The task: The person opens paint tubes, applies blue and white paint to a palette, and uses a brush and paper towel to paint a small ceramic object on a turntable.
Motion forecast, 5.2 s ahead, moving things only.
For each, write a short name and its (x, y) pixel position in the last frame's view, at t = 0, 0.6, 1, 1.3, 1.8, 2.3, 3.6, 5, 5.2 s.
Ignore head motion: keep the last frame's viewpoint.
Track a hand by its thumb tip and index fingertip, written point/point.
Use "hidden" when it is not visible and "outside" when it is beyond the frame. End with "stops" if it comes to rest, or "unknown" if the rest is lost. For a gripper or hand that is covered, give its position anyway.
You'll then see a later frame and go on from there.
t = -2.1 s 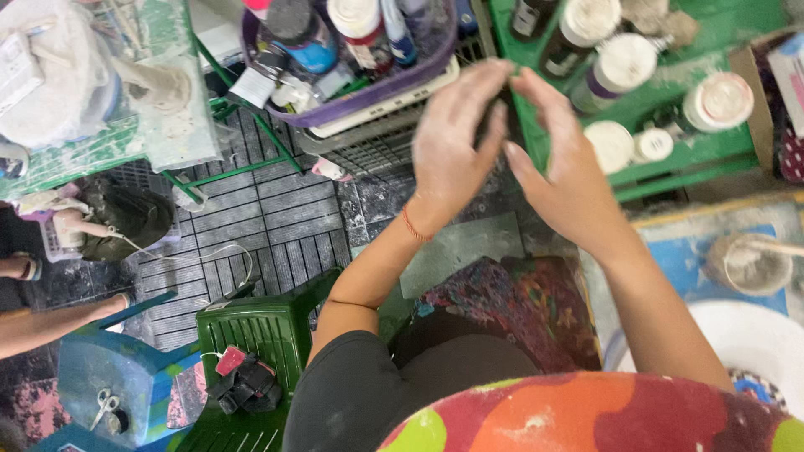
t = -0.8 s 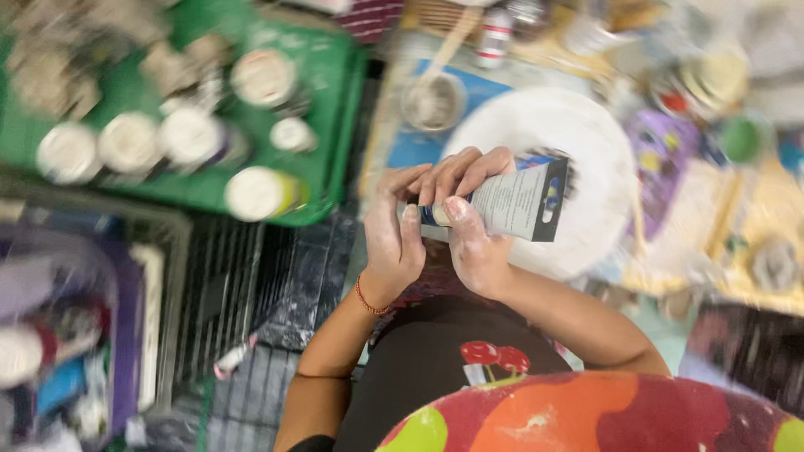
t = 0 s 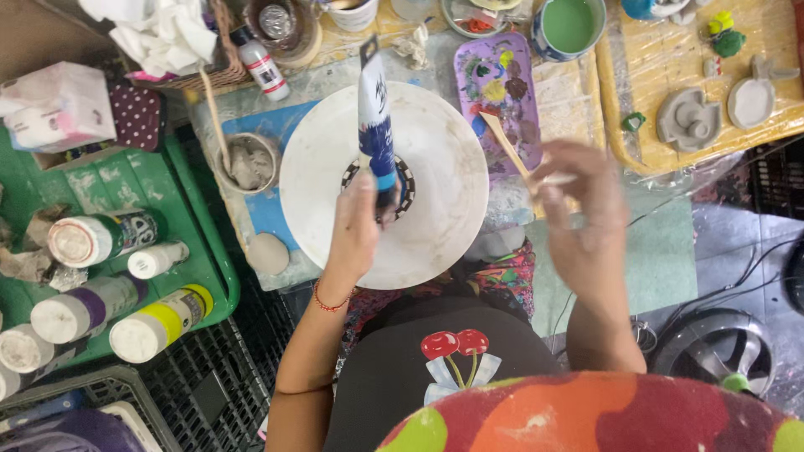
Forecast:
blue paint tube: (376, 126) (445, 98) (457, 98) (464, 103) (453, 94) (285, 91) (247, 126) (434, 155) (496, 194)
black tube cap: (386, 201) (438, 176) hidden hidden hidden (328, 176) (306, 191) hidden (421, 211)
wooden sculpting tool: (507, 146) (512, 123) (650, 123) (650, 64) (588, 98) (590, 85) stops
purple paint palette: (498, 100) (498, 100) (498, 100) (498, 100) (498, 100) (498, 100) (509, 75) (387, 78) (387, 78)
white round turntable: (383, 185) (383, 185) (383, 185) (383, 185) (383, 185) (383, 185) (391, 142) (387, 149) (387, 149)
left hand: (364, 172)/(396, 190) (433, 152)/(450, 161) (447, 156)/(457, 155) (445, 161)/(447, 152) (442, 154)/(445, 148) (300, 157)/(322, 140) (276, 181)/(272, 131) (411, 219)/(387, 173) (434, 206)/(431, 187)
right hand: (540, 181)/(550, 151) (535, 134)/(542, 116) (660, 135)/(653, 124) (673, 85)/(664, 74) (590, 102)/(598, 91) (534, 155)/(557, 120) (544, 102)/(566, 61) (486, 162)/(456, 99) (506, 197)/(486, 171)

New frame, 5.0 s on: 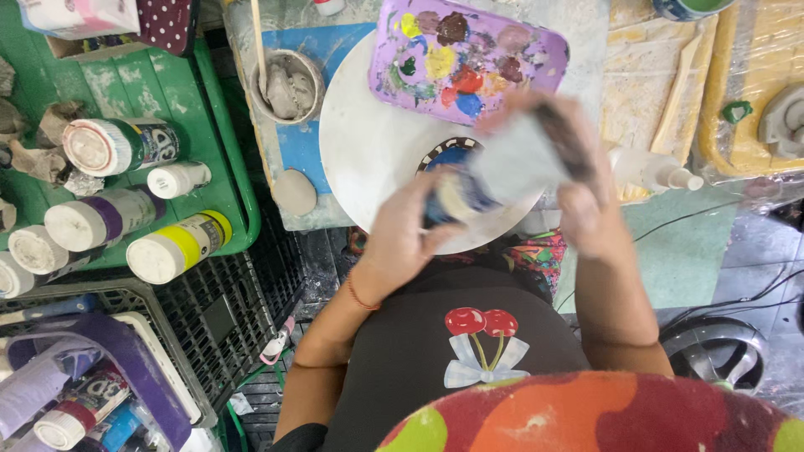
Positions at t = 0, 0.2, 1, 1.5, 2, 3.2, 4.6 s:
blue paint tube: (509, 169) (565, 216) (304, 122) (331, 111) (335, 110) (356, 110) (538, 184)
black tube cap: hidden (470, 215) (325, 190) (346, 185) (350, 178) (368, 173) (449, 191)
purple paint palette: (467, 65) (467, 65) (471, 71) (703, 65) outside (724, 75) (417, 64)
left hand: (458, 223)/(439, 170) (484, 211)/(482, 189) (275, 169)/(328, 136) (302, 154)/(354, 132) (308, 147)/(357, 129) (326, 144)/(376, 123) (443, 152)/(469, 169)
right hand: (575, 191)/(540, 104) (575, 221)/(551, 183) (551, 30)/(550, 30) (795, 103)/outside outside (770, 126)/(790, 105) (589, 192)/(546, 166)

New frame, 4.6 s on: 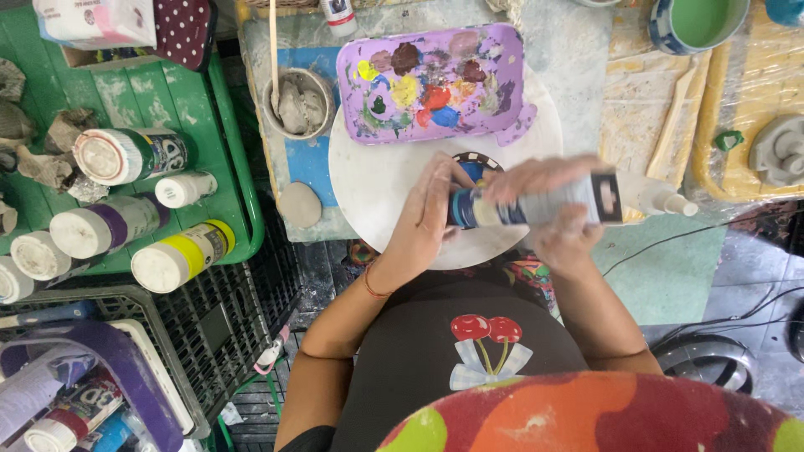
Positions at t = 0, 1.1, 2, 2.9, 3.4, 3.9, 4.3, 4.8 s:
blue paint tube: (534, 205) (539, 189) (536, 148) (571, 119) (539, 130) (595, 126) (584, 122) (590, 125)
black tube cap: (450, 208) (465, 236) (457, 203) (412, 179) (415, 179) stops
left hand: (445, 172)/(468, 188) (471, 195)/(507, 237) (473, 200)/(476, 178) (442, 199)/(418, 145) (444, 199)/(420, 146) stops
right hand: (582, 215)/(542, 189) (665, 132)/(602, 109) (559, 132)/(545, 112) (578, 103)/(593, 73) (527, 113)/(543, 97) (640, 101)/(609, 88) (619, 97)/(604, 86) (635, 113)/(615, 98)

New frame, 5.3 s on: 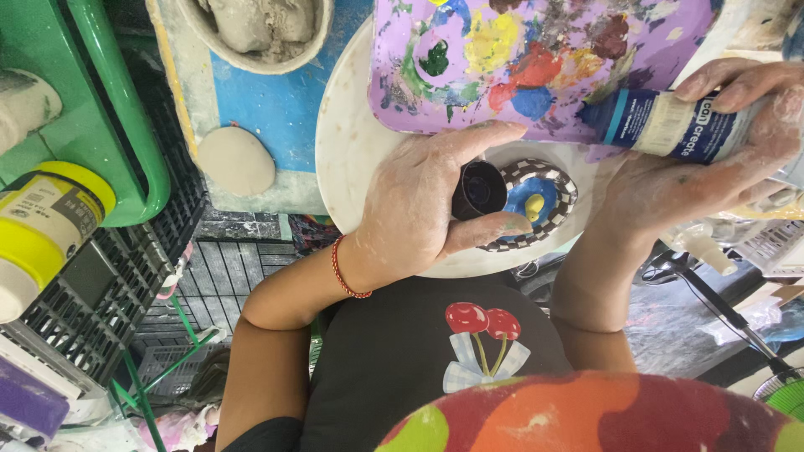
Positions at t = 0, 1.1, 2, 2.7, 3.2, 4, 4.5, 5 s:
blue paint tube: (697, 128) (725, 163) (633, 236) (544, 187) (537, 215) (499, 178) (489, 176) (498, 192)
black tube cap: (480, 188) (487, 193) (487, 209) (439, 195) (428, 188) (402, 175) (395, 186) (396, 187)
left hand: (522, 232)/(507, 131) (532, 240)/(501, 141) (490, 246)/(530, 201) (441, 246)/(433, 211) (428, 242)/(445, 208) (415, 246)/(400, 154) (408, 246)/(390, 184) (408, 235)/(368, 150)
right hand: (792, 140)/(759, 107) (746, 180)/(795, 160) (673, 309)/(747, 248) (579, 335)/(629, 256) outside/(617, 364) (522, 263)/(549, 240) (548, 267)/(578, 228) (546, 273)/(613, 262)

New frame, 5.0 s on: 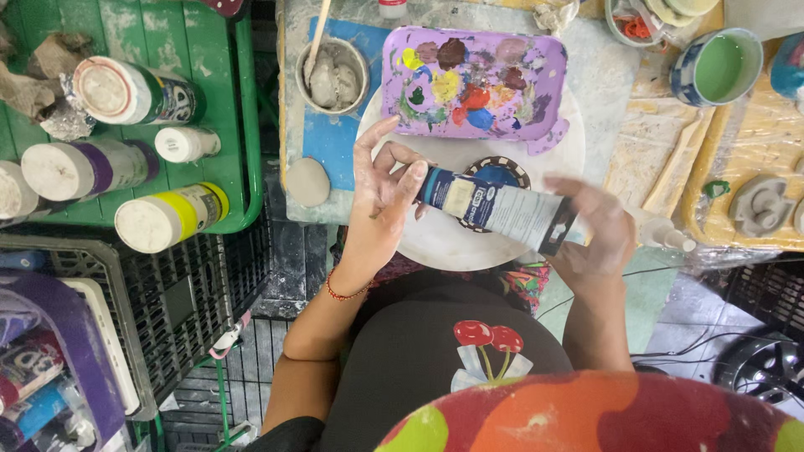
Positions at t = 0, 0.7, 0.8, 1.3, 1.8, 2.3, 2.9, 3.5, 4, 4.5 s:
blue paint tube: (496, 207) (652, 176) (710, 115) (651, 76) stops
black tube cap: (416, 182) (551, 149) (640, 74) (600, 84) (610, 78) stops
small white paint bottle: (186, 143) (186, 143) (186, 143) (186, 143) (186, 143) (186, 143) (188, 134) (436, 206) (509, 222) (540, 174)
left hand: (417, 170)/(396, 123) (470, 205)/(456, 142) (450, 192)/(439, 140) (400, 180)/(385, 130) (287, 174)/(275, 183) (203, 170)/(147, 151) (203, 138)/(155, 121) (434, 203)/(417, 174) (513, 229)/(508, 190) (475, 147)/(491, 122)
right hand: (519, 220)/(554, 190) (737, 196)/(717, 203) (778, 150)/(745, 159) (679, 70)/(695, 86) (305, 159)/(296, 145) (255, 119)/(225, 110) (276, 168)/(201, 130) (428, 227)/(430, 172) (491, 249)/(511, 191) (493, 204)/(531, 122)

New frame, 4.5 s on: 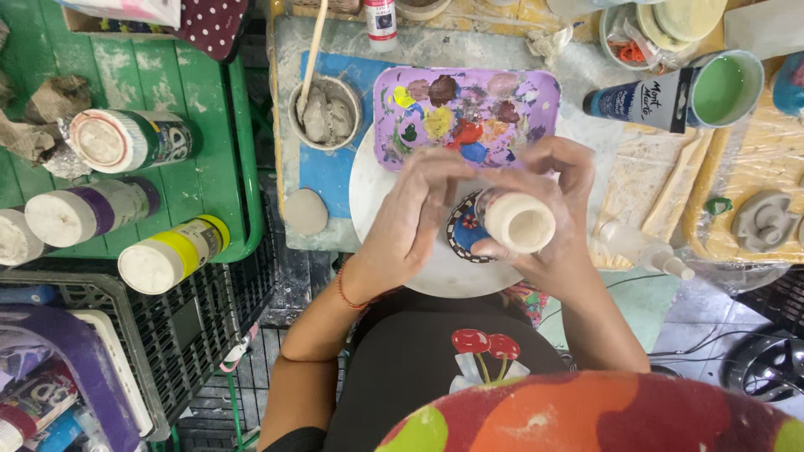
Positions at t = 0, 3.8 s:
small white paint bottle: (513, 220) (460, 220)
left hand: (444, 200)/(459, 173) (472, 231)/(465, 189)

